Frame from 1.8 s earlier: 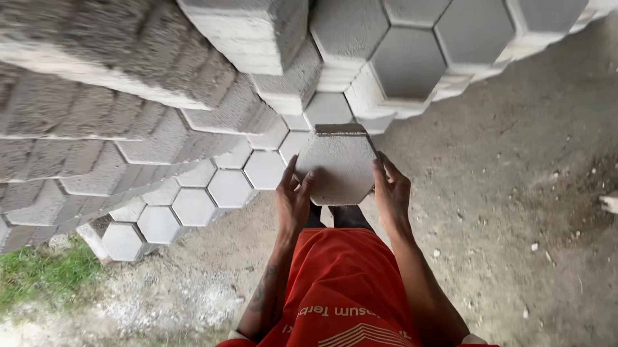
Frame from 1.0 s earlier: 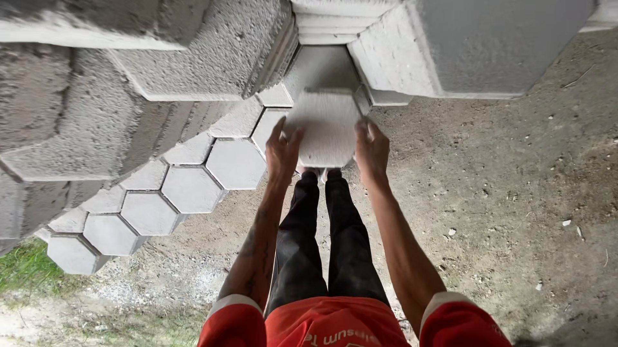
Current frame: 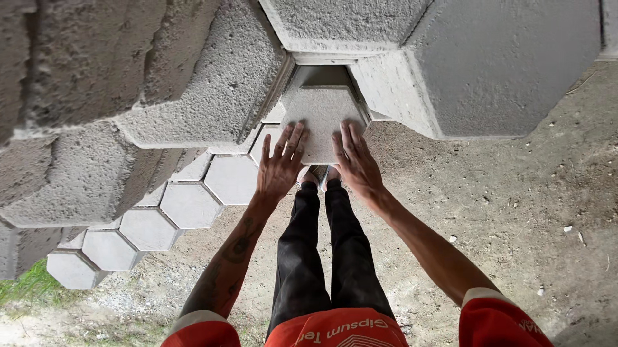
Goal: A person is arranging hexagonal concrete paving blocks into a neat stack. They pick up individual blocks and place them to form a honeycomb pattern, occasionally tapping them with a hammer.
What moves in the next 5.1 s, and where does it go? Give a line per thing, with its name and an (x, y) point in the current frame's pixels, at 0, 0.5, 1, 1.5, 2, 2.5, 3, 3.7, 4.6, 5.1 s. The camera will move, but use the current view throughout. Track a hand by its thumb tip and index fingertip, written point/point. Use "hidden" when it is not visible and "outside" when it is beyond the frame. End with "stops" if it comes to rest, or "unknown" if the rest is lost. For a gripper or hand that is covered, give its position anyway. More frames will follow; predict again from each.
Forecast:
hexagonal concrete paving block: (322, 122) (321, 105) (320, 105) (318, 99) stops
left hand: (310, 159)/(309, 133) (308, 144)/(305, 113) (307, 145)/(303, 115) (311, 214)/(295, 184) outside/(208, 285) unknown
right hand: (333, 161)/(331, 135) (335, 146)/(329, 118) (333, 147)/(328, 119) (341, 197)/(346, 166) (322, 271)/(329, 228) unknown

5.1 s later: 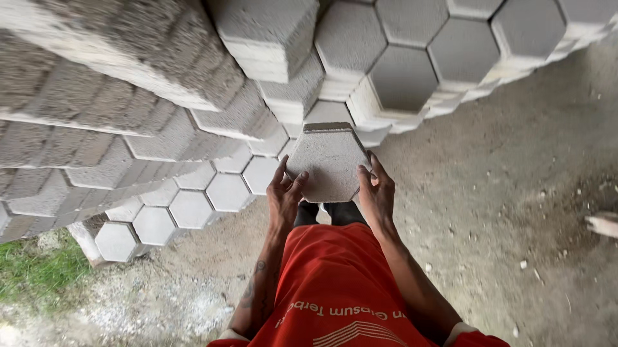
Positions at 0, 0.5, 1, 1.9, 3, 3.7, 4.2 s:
hexagonal concrete paving block: (328, 165) (332, 175) (330, 131) (330, 125) stops
hexagonal concrete paving block: (263, 19) (263, 19) (263, 19) (263, 19) (263, 19) (263, 19) outside
left hand: (306, 173)/(286, 157) (313, 176)/(306, 165) (317, 129)/(309, 119) (322, 135)/(325, 120) (321, 153)/(323, 129) (276, 148)/(274, 137) (248, 77)/(228, 61)
right hand: (360, 166)/(368, 151) (354, 166)/(359, 164) (349, 129)/(355, 124) (336, 146)/(336, 129) (342, 160)/(346, 144) (319, 85)/(324, 75) outside

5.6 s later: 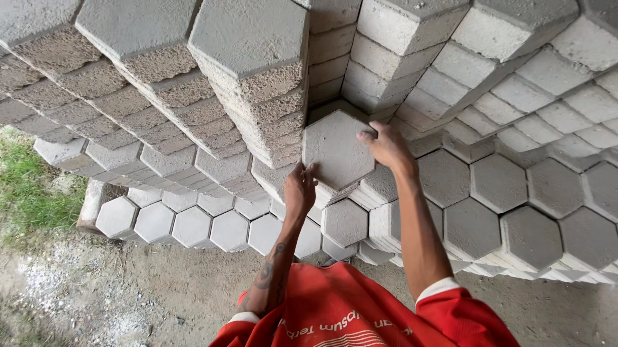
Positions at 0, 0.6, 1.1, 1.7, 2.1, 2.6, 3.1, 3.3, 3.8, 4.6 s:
hexagonal concrete paving block: (338, 149) (337, 202) (328, 262) (347, 234) (349, 232) (349, 231) (356, 223) (355, 223) (356, 217) (356, 217)
hexagonal concrete paving block: hidden (339, 144) (339, 144) (339, 144) (339, 144) (339, 144) (339, 144) (339, 144) (339, 144) (335, 128)
left hand: (318, 163)/(315, 165) (312, 199)/(305, 188) (318, 249)/(310, 240) (339, 223)/(331, 216) (337, 234)/(336, 212) (326, 249)/(343, 229) (333, 240)/(352, 219) (334, 240)/(350, 221) (334, 243)/(345, 224) (309, 185)/(311, 180)
right hand: (362, 132)/(371, 125) (363, 204)/(376, 197) (350, 270)/(357, 273) (367, 242)/(370, 246) (357, 248)/(373, 242) (343, 255)/(352, 239) (352, 248)/(357, 229) (348, 250)/(357, 230) (350, 256)/(358, 246) (358, 144)/(364, 137)

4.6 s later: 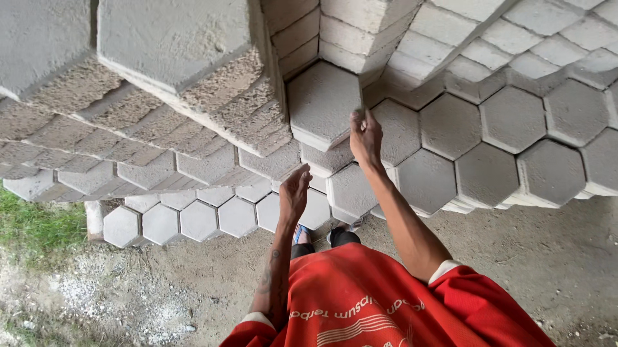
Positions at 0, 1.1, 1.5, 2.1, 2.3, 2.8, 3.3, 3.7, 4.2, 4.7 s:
hexagonal concrete paving block: (323, 100) (331, 140) (347, 186) (366, 216) (368, 208) (374, 207) (375, 195) (372, 193) (363, 195) (363, 195)
left hand: (307, 173)/(308, 165) (310, 159)/(292, 147) (324, 188)/(311, 168) (350, 208)/(341, 196) (353, 200)/(341, 189) (343, 235)/(359, 210) (345, 217)/(363, 197) (343, 215)/(361, 195) (343, 219)/(358, 199) (326, 180)/(328, 169)
right hand: (354, 114)/(359, 104) (356, 127)/(371, 115) (377, 195)/(385, 184) (386, 224)/(391, 222) (385, 215)/(390, 213) (361, 232)/(379, 214) (365, 221)/(372, 204) (363, 221)/(369, 202) (359, 226)/(366, 208) (372, 153)/(373, 142)

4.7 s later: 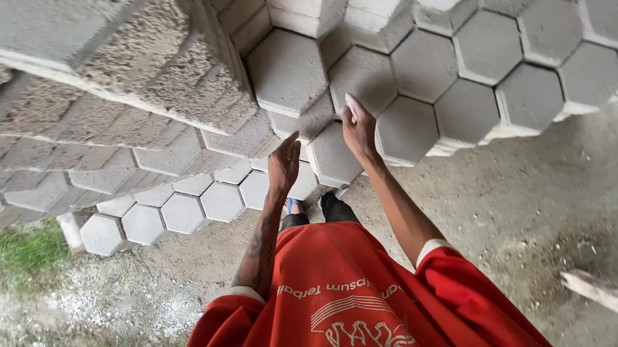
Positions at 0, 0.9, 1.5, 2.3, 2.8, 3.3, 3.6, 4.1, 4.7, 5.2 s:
hexagonal concrete paving block: (286, 70) (297, 105) (302, 102) (345, 169) (349, 168) (350, 172) (349, 172) (353, 169) (357, 150) (360, 152)
left hand: (299, 145)/(299, 133) (280, 123)/(265, 114) (280, 123)/(267, 119) (330, 167)/(316, 159) (335, 181)/(321, 154) (342, 204)/(346, 180) (338, 201)/(347, 178) (339, 198)/(346, 176) (342, 181)/(352, 158) (342, 182)/(353, 159)
right hand: (343, 107)/(343, 95) (343, 105)/(345, 106) (320, 90)/(335, 75) (369, 175)/(381, 169) (373, 184)/(387, 169) (354, 208)/(366, 183) (353, 207)/(366, 182) (354, 203)/(366, 180) (358, 185)/(369, 161) (357, 187)/(369, 162)

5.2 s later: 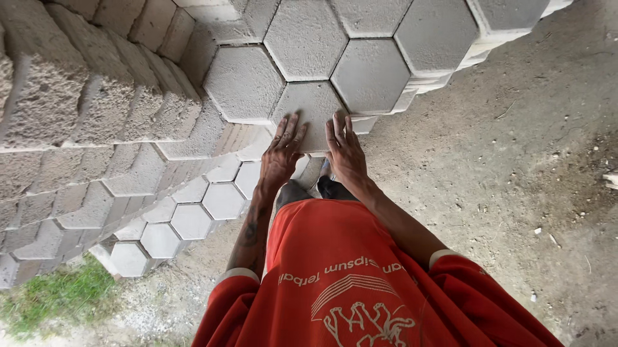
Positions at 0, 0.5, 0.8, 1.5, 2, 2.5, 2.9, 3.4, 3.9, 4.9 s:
hexagonal concrete paving block: (311, 116) (290, 134) stops
left hand: (306, 154)/(307, 126) (280, 174)/(270, 149) (225, 186)/(215, 165) (101, 240)/(95, 210) outside outside outside outside outside outside
right hand: (326, 153)/(327, 123) (323, 161)/(322, 131) (299, 164)/(310, 134) (174, 226)/(182, 192) outside outside outside outside outside outside

